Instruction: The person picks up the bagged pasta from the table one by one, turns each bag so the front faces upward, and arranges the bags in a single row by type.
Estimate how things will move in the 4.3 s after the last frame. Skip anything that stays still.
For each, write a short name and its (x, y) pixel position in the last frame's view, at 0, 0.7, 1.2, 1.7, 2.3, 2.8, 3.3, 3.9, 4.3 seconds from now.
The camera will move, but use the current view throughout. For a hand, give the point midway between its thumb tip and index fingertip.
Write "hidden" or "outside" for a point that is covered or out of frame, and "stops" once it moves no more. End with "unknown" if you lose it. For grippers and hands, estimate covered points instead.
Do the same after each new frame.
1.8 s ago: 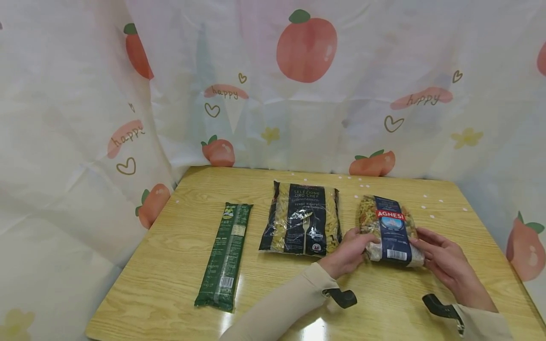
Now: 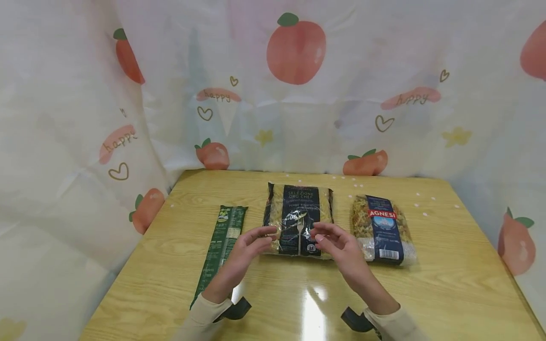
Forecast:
long green Olivoila spaghetti pack: (222, 252) (222, 252) (222, 252) (222, 252) (224, 259) (225, 263) stops
left hand: (283, 233) (238, 239) (222, 246) (222, 248) (220, 250) (219, 252) (226, 257) (230, 257) (230, 259)
right hand: (323, 232) (275, 271) (263, 276) (254, 273) (251, 269) (252, 267) (247, 270) (247, 269) (250, 266)

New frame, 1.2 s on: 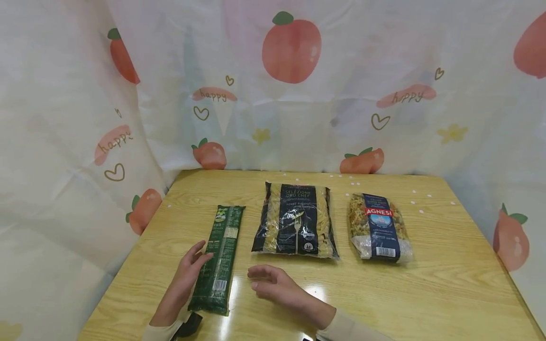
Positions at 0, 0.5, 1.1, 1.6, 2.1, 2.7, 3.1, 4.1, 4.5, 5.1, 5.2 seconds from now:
long green Olivoila spaghetti pack: (219, 258) (219, 258) (221, 258) (223, 263) (224, 265) (225, 262) (225, 262) (227, 265) stops
left hand: (219, 245) (219, 248) (218, 250) (217, 252) (224, 256) (227, 256) (228, 259) (226, 265) stops
right hand: (261, 275) (251, 273) (249, 268) (249, 266) (245, 269) (245, 268) (248, 266) (247, 270) (247, 272) (250, 275) (251, 276)

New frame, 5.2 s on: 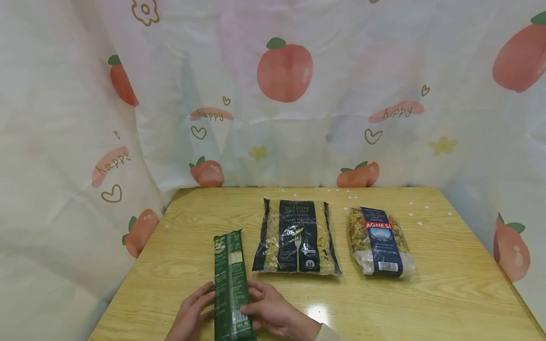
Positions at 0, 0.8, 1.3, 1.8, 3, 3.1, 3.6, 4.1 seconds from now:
long green Olivoila spaghetti pack: (231, 284) (233, 281) (234, 280) (232, 280) (219, 283) (218, 283) (217, 285) (214, 288)
left hand: (225, 284) (231, 285) (236, 287) (237, 289) (233, 290) (233, 290) (230, 294) (225, 298)
right hand: (252, 295) (250, 291) (250, 289) (243, 293) (227, 303) (226, 304) (229, 300) (241, 299)

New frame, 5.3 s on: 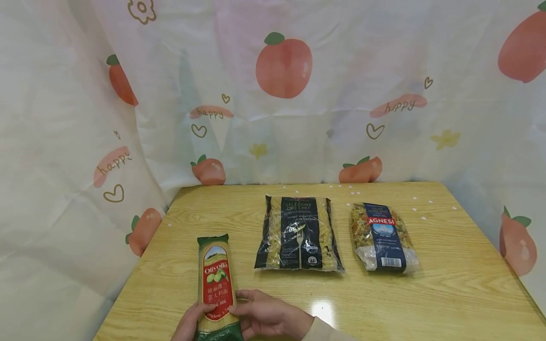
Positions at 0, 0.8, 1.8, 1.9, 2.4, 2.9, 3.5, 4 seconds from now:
long green Olivoila spaghetti pack: (217, 288) (218, 285) (220, 265) (221, 263) (222, 252) (225, 244) (226, 238) (227, 238)
left hand: (229, 298) (220, 295) (221, 270) (222, 267) (222, 256) (226, 249) (228, 243) (226, 243)
right hand: (238, 300) (238, 294) (241, 274) (242, 271) (235, 262) (235, 255) (237, 249) (235, 249)

